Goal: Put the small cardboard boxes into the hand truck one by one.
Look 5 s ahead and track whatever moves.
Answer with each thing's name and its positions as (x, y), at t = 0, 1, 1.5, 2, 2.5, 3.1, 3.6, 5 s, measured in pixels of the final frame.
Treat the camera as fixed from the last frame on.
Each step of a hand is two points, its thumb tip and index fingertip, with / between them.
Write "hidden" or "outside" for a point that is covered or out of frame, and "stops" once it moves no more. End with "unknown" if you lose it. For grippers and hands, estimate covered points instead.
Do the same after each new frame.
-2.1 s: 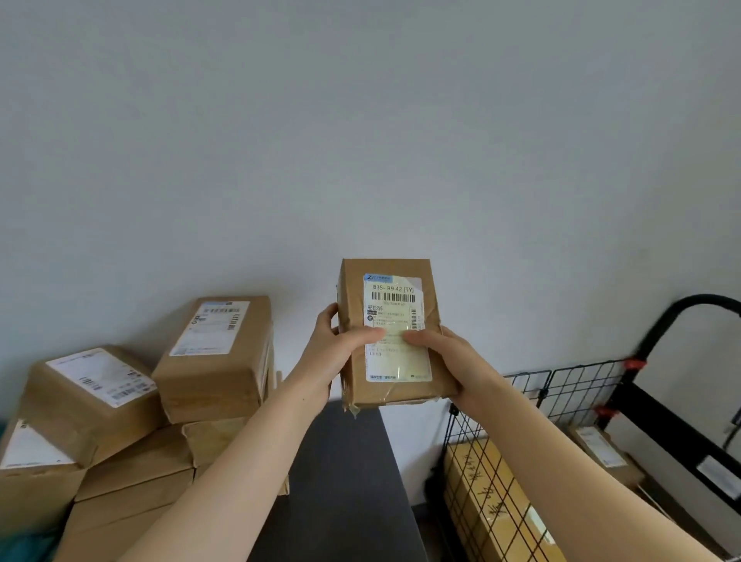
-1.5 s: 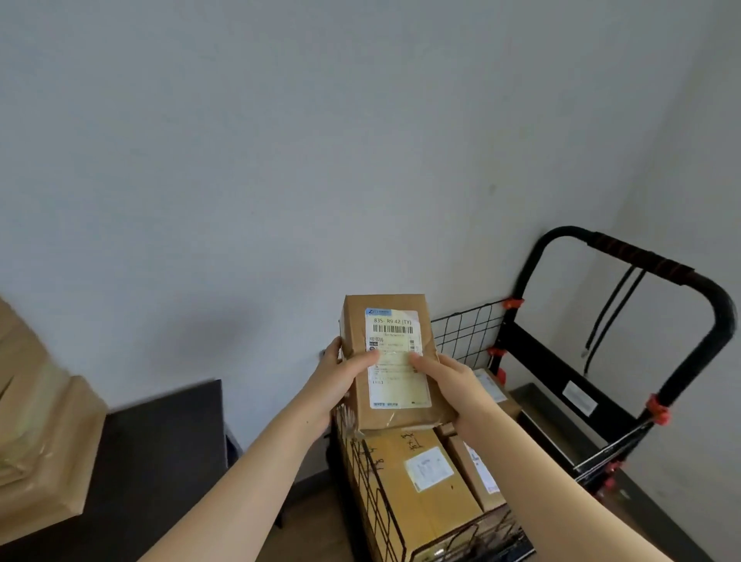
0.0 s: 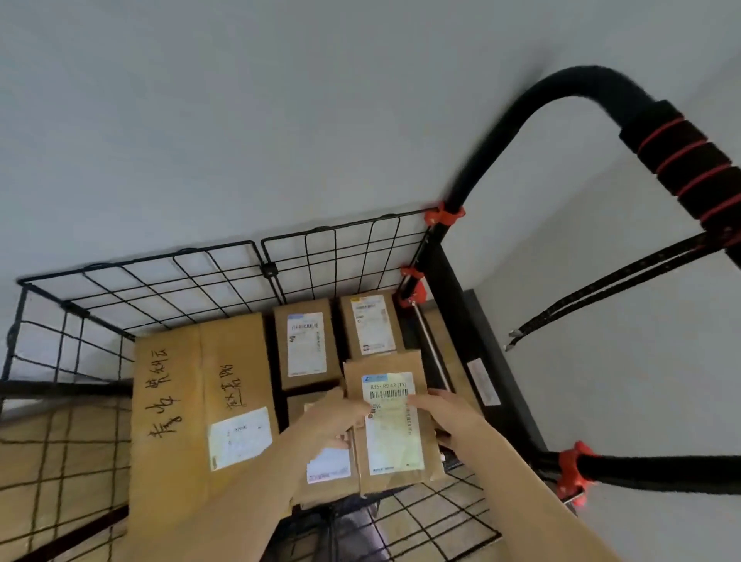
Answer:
left hand: (370, 406)/(369, 396) (332, 409)/(328, 400) (72, 528)/(92, 474) unknown
right hand: (402, 400)/(414, 393) (405, 386)/(402, 392) (184, 464)/(171, 449) unknown

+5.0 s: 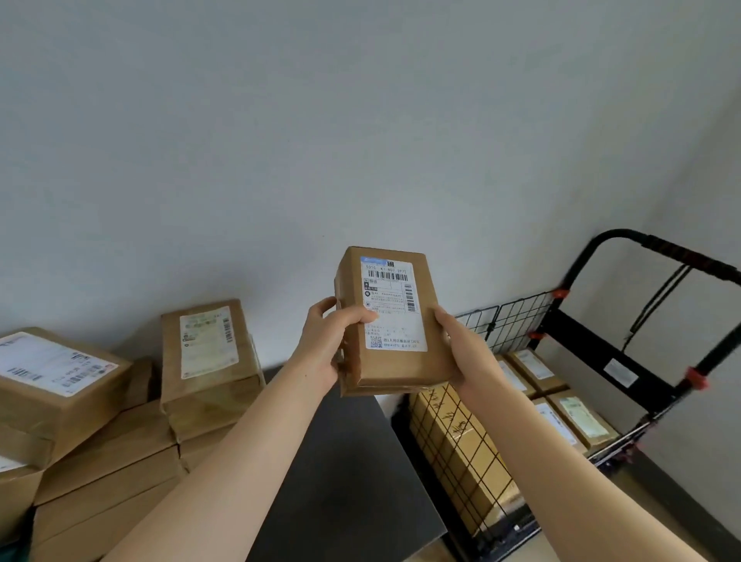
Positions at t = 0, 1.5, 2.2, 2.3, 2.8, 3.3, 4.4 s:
small cardboard box with blue and white label: (391, 319) (498, 358) (448, 383) stops
left hand: (372, 311)/(347, 295) (500, 360)/(487, 352) (466, 391)/(433, 373) (464, 390)/(438, 368) (470, 372)/(457, 362) (470, 313)/(465, 303) (215, 411)/(205, 381)
right hand: (432, 310)/(427, 321) (528, 344)/(521, 348) (474, 388)/(463, 382) (474, 389)/(463, 382) (491, 361)/(481, 358) (485, 316)/(475, 313) (294, 369)/(277, 362)

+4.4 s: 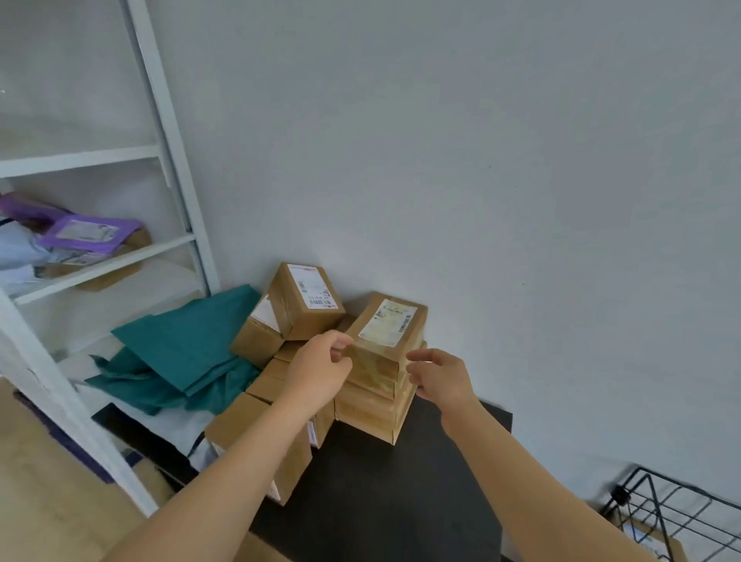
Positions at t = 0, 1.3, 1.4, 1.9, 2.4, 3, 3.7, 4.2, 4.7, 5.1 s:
small taped cardboard box with yellowish label: (386, 340) (384, 338) (387, 346) (477, 406) outside outside outside outside outside outside
left hand: (348, 354)/(355, 333) (369, 315)/(360, 310) (371, 318)/(364, 314) (453, 350)/(446, 351) outside outside outside outside outside outside/(733, 555)
right hand: (415, 369)/(406, 355) (395, 335)/(400, 348) (398, 339)/(405, 352) (504, 411)/(507, 420) outside outside outside outside outside outside

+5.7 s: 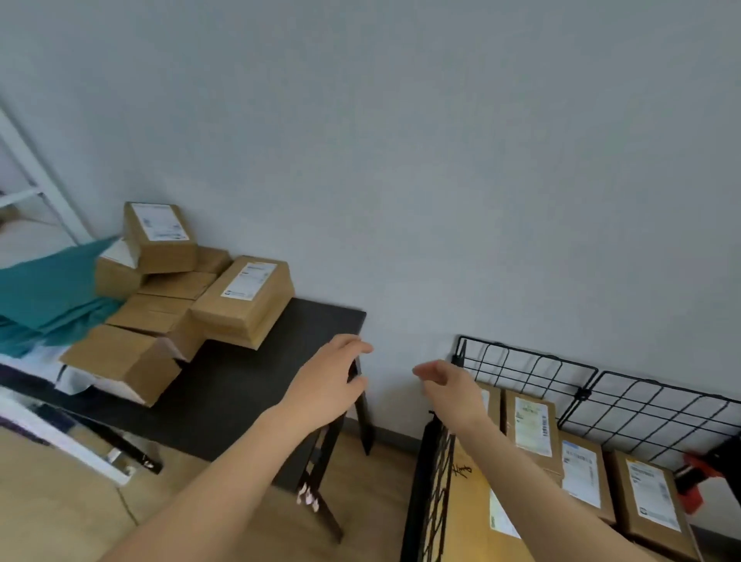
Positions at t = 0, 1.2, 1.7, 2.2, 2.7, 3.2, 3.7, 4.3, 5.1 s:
cardboard box with yellow-logo white label: (244, 300) (244, 300) (244, 300) (267, 312) (273, 337) (315, 317) (413, 350) (530, 456) (470, 502)
left hand: (367, 369)/(377, 339) (147, 301)/(154, 275) (200, 282)/(206, 265) (221, 293)/(221, 286) (227, 316)/(236, 304) (273, 311)/(284, 281) (377, 353)/(385, 313) (521, 446)/(504, 407) (483, 507)/(471, 490)
right hand: (428, 382)/(412, 366) (223, 303)/(219, 291) (233, 306)/(232, 294) (254, 294)/(268, 285) (254, 328)/(277, 337) (290, 323)/(314, 329) (406, 370)/(428, 371) (566, 484)/(574, 474) (499, 518)/(495, 511)

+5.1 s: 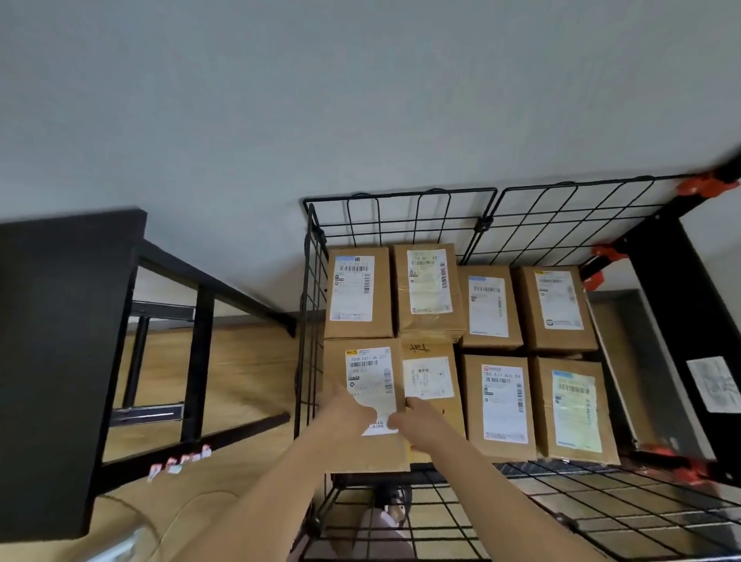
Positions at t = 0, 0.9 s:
cardboard box with yellow-logo white label: (365, 400) (328, 466)
left hand: (371, 415)/(363, 389) (223, 347)/(240, 311)
right hand: (390, 420)/(392, 402) (310, 356)/(298, 334)

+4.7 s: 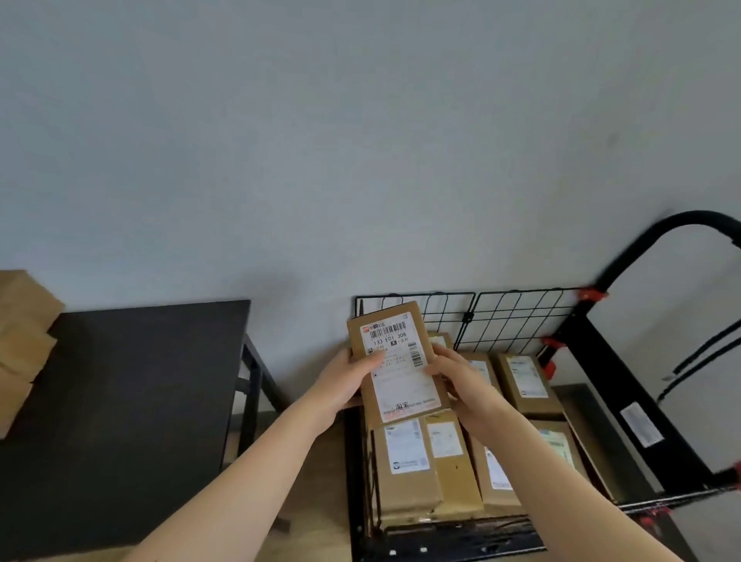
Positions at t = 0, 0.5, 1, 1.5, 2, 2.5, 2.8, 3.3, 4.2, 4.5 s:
small cardboard box with red-logo white label: (397, 365) (482, 418) (467, 442) (461, 438) (460, 446) (460, 446) (460, 446) hidden hidden hidden
left hand: (386, 351)/(386, 349) (464, 392)/(455, 388) (448, 424)/(441, 420) (443, 418)/(438, 405) (415, 388)/(419, 378) (243, 445)/(257, 421) (15, 524)/(34, 484) outside outside outside
right hand: (424, 371)/(419, 345) (492, 411)/(486, 401) (475, 435)/(470, 426) (478, 433)/(478, 420) (477, 397)/(464, 386) (328, 433)/(313, 425) (140, 481)/(122, 480) outside outside outside

